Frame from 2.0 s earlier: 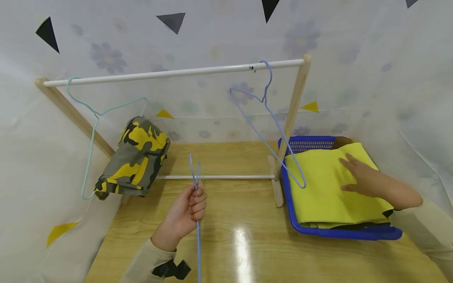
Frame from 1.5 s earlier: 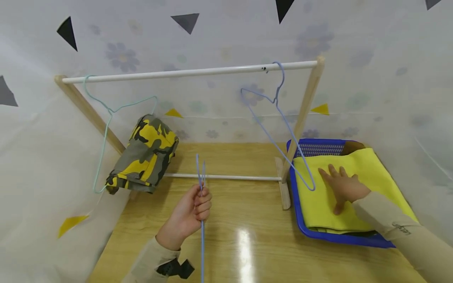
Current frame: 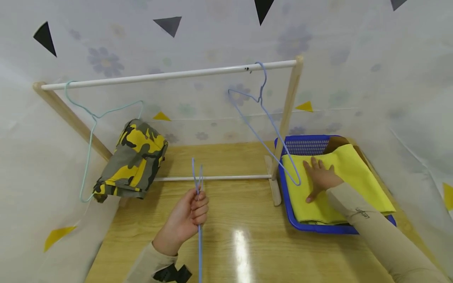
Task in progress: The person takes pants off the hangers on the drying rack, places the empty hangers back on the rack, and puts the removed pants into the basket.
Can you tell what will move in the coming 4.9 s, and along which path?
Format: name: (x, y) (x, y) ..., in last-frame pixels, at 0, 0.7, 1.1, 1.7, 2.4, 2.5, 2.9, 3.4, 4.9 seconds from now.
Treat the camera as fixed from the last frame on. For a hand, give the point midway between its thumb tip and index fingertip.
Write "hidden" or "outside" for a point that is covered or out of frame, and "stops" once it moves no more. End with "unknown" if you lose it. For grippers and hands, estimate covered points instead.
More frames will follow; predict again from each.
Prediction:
light blue wire hanger: (200, 222) (206, 202) (212, 181) (216, 153) (217, 136) (217, 134) (221, 133) (224, 133) (226, 129)
left hand: (200, 192) (207, 170) (211, 147) (210, 120) (212, 105) (213, 103) (218, 103) (220, 104) (223, 107)
right hand: (308, 181) (315, 182) (315, 181) (313, 182) (313, 186) (311, 187) (312, 192) (311, 196) (307, 202)

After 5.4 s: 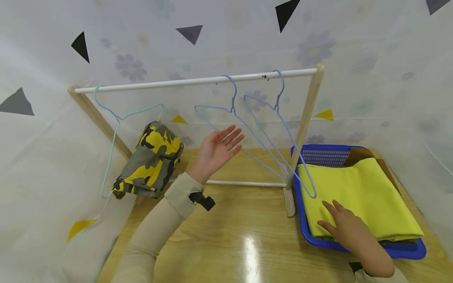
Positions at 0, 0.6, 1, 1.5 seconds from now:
left hand: (232, 128) (176, 125) (130, 118) (106, 116)

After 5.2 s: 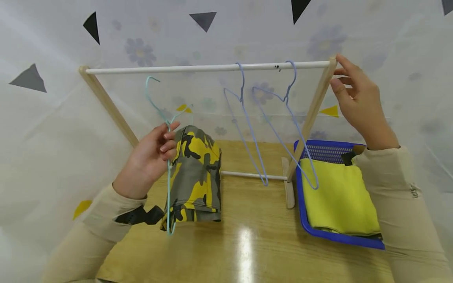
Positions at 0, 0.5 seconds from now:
gray and yellow camouflage pants: (195, 175) (194, 185)
right hand: (338, 71) (350, 93)

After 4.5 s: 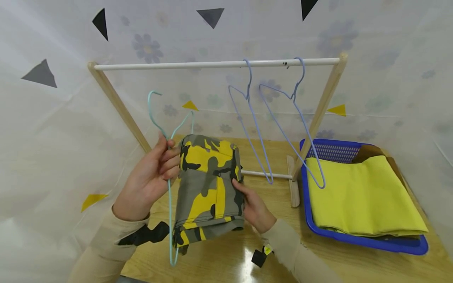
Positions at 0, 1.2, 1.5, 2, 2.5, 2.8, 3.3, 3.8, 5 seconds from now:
mint green wire hanger: (173, 167) (186, 178) (186, 181) (184, 183) (185, 184) (184, 185) (187, 181) (186, 180) (185, 190)
gray and yellow camouflage pants: (209, 189) (212, 184) (214, 183) (216, 182) (221, 181) (222, 180) (215, 186) (216, 186) (228, 181)
left hand: (168, 139) (179, 153) (183, 150) (179, 153) (178, 153) (178, 152) (188, 150) (188, 155) (179, 165)
right hand: (231, 179) (222, 172) (225, 172) (227, 170) (233, 165) (234, 164) (223, 172) (223, 177) (244, 163)

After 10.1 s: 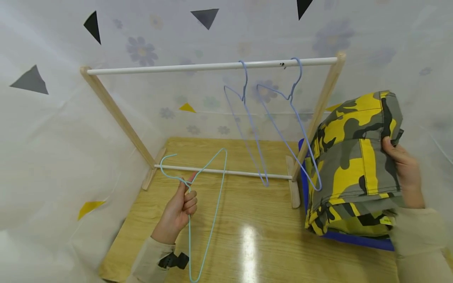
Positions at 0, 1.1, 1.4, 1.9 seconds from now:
gray and yellow camouflage pants: (354, 164) (344, 169) (350, 170) (361, 174)
right hand: (383, 137) (361, 141) (373, 144) (389, 153)

